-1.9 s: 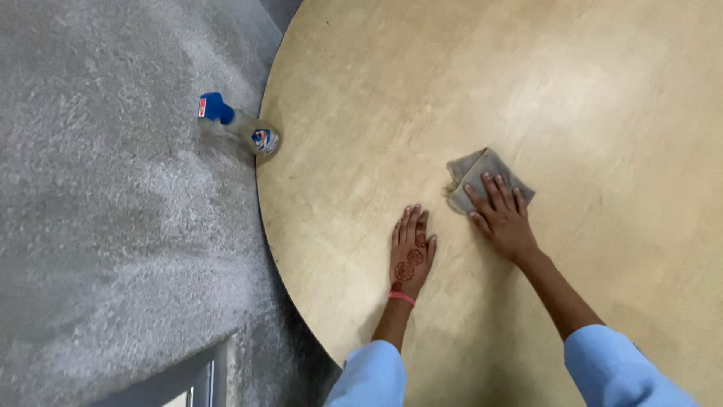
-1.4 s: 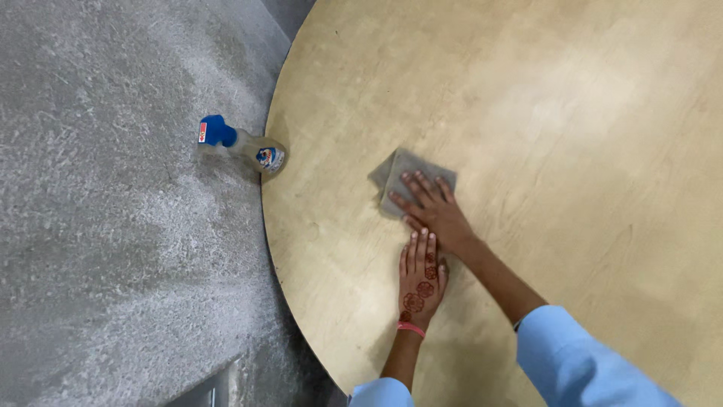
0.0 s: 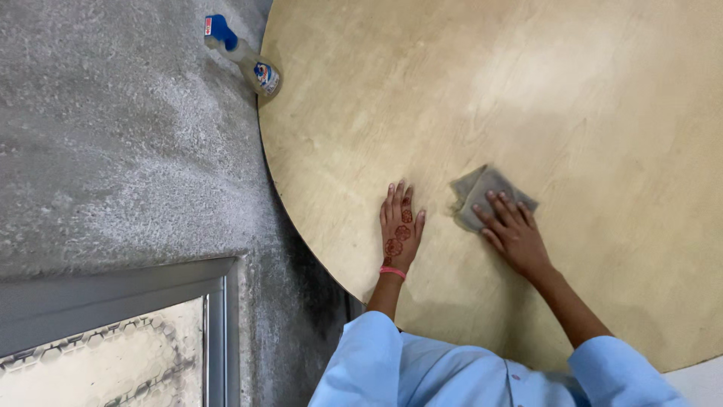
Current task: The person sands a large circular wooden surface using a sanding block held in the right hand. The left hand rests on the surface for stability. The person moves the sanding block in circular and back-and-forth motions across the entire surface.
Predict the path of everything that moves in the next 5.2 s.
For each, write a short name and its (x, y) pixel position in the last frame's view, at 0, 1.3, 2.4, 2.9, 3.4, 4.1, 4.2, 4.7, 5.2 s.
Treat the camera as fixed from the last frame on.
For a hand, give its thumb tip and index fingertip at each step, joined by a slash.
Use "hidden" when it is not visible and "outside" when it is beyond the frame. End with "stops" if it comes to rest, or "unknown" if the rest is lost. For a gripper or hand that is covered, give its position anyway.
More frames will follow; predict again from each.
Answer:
folded gray cloth pad: (491, 199) (489, 203) (545, 241) (615, 205) (595, 181) (604, 190) (635, 163) (600, 237) (663, 215)
left hand: (423, 211)/(410, 186) (442, 220)/(435, 192) (510, 277)/(500, 249) (569, 277)/(550, 251) (553, 273)/(507, 248) (557, 275)/(505, 248) (556, 274)/(506, 247) (562, 274)/(530, 244) (596, 289)/(561, 265)
right hand: (484, 231)/(477, 205) (467, 226)/(474, 200) (542, 276)/(530, 250) (601, 238)/(595, 210) (594, 215)/(580, 191) (618, 226)/(596, 205) (634, 196)/(622, 170) (613, 274)/(592, 253) (635, 250)/(643, 218)

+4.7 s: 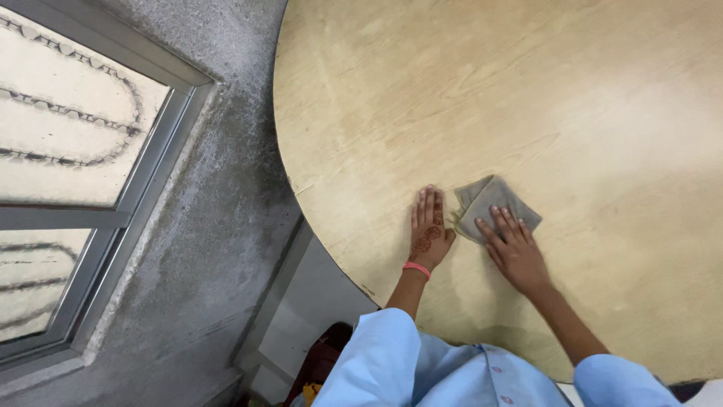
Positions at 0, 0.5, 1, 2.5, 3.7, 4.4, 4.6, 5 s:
folded gray cloth pad: (495, 210) (561, 220) (392, 176) outside (380, 90) (387, 100) (377, 131) (396, 128)
left hand: (452, 229)/(438, 189) (464, 247)/(448, 215) (380, 227)/(359, 205) (326, 53)/(314, 33) (317, 125)/(311, 105) (330, 142)/(326, 118) (336, 149)/(332, 124) (353, 152)/(345, 128)
right hand: (488, 246)/(480, 219) (520, 239)/(544, 216) (397, 204)/(382, 185) (329, 15)/outside (369, 113)/(372, 95) (359, 106)/(367, 79) (360, 152)/(353, 126) (373, 132)/(385, 106)

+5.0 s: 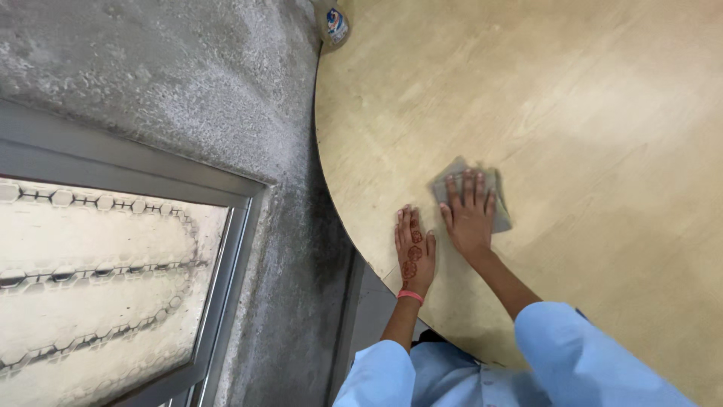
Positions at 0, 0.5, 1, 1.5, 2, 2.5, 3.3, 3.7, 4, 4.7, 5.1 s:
folded gray cloth pad: (470, 197) (546, 224) (695, 230) (624, 246) (688, 149) (680, 122) (677, 82) outside (630, 171) outside (656, 234)
left hand: (431, 233)/(414, 209) (492, 254)/(480, 226) (562, 268)/(549, 241) (603, 271)/(587, 242) (586, 218)/(571, 190) (555, 163)/(544, 138) (555, 167)/(545, 142) (570, 168)/(552, 144) (608, 202)/(590, 176) (645, 252)/(637, 219) (620, 265)/(612, 230)
right hand: (443, 205)/(450, 176) (514, 219)/(539, 195) (660, 234)/(677, 205) (601, 271)/(590, 242) (648, 155)/(667, 127) (653, 148)/(647, 117) (649, 110)/(642, 82) outside (596, 190)/(607, 157) outside (625, 261)/(627, 225)

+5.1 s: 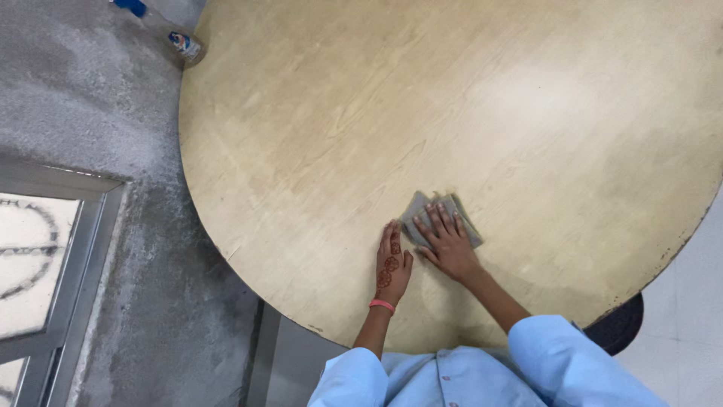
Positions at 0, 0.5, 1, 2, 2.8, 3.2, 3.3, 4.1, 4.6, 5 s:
folded gray cloth pad: (439, 223) (422, 218) (360, 204) (327, 42) (350, 13) (335, 56) (385, 54) (330, 136) (403, 207) (338, 201)
left hand: (407, 251)/(397, 222) (394, 255)/(390, 228) (329, 217)/(329, 193) (306, 55)/(297, 38) (306, 53)/(299, 33) (303, 65)/(300, 47) (312, 87)/(312, 70) (299, 172)/(297, 149) (311, 199)/(306, 175) (306, 213)/(300, 189)
right hand: (419, 248)/(416, 217) (401, 241)/(403, 208) (337, 224)/(335, 197) (311, 59)/(309, 41) (329, 21)/outside (320, 74)/(318, 53) (367, 69)/(373, 47) (311, 155)/(309, 132) (380, 192)/(408, 185) (317, 218)/(319, 193)

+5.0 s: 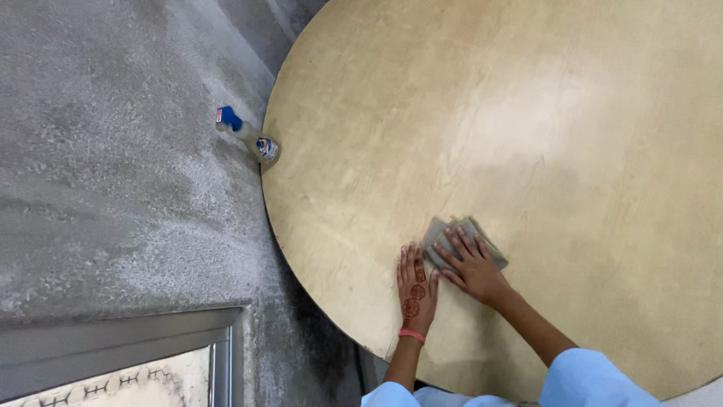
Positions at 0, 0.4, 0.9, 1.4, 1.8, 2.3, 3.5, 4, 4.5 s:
folded gray cloth pad: (462, 246) (497, 263) (406, 213) (323, 123) (320, 61) (291, 77) (396, 70) (409, 106) (418, 142)
left hand: (436, 269)/(419, 245) (458, 292)/(441, 264) (394, 246)/(375, 221) (319, 145)/(299, 137) (306, 95)/(286, 85) (300, 94)/(282, 83) (321, 102)/(312, 87) (369, 146)/(363, 130) (382, 153)/(374, 135)
right hand: (442, 272)/(436, 243) (474, 282)/(471, 252) (391, 242)/(380, 216) (316, 147)/(302, 129) (311, 79)/(304, 64) (288, 94)/(276, 82) (378, 74)/(389, 57) (391, 117)/(396, 98) (399, 150)/(406, 131)

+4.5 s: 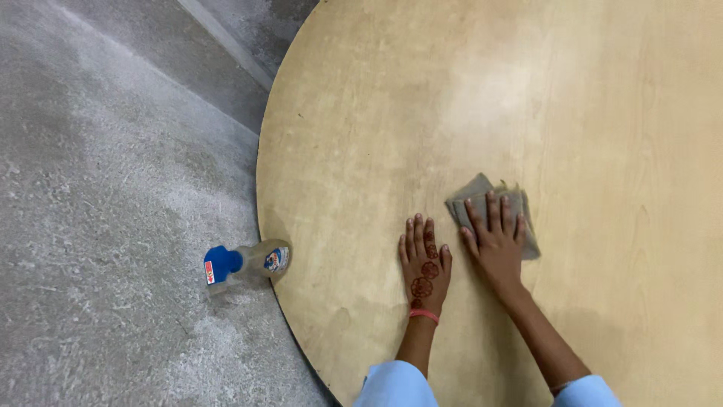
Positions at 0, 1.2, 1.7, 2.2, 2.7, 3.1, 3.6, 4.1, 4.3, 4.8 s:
folded gray cloth pad: (493, 217) (572, 321) (593, 320) (668, 366) (627, 322) (660, 265) (663, 324) (625, 310) (658, 345) (648, 344)
left hand: (445, 244)/(428, 218) (476, 333)/(465, 302) (479, 335)/(468, 304) (557, 365)/(538, 332) (579, 363)/(553, 331) stops
right hand: (464, 230)/(471, 201) (534, 332)/(547, 296) (554, 324)/(571, 291) (646, 394)/(635, 356) (611, 354)/(594, 319) (631, 286)/(623, 250) (659, 361)/(630, 327) (606, 334)/(592, 300) (654, 379)/(629, 344) (628, 372)/(615, 336)

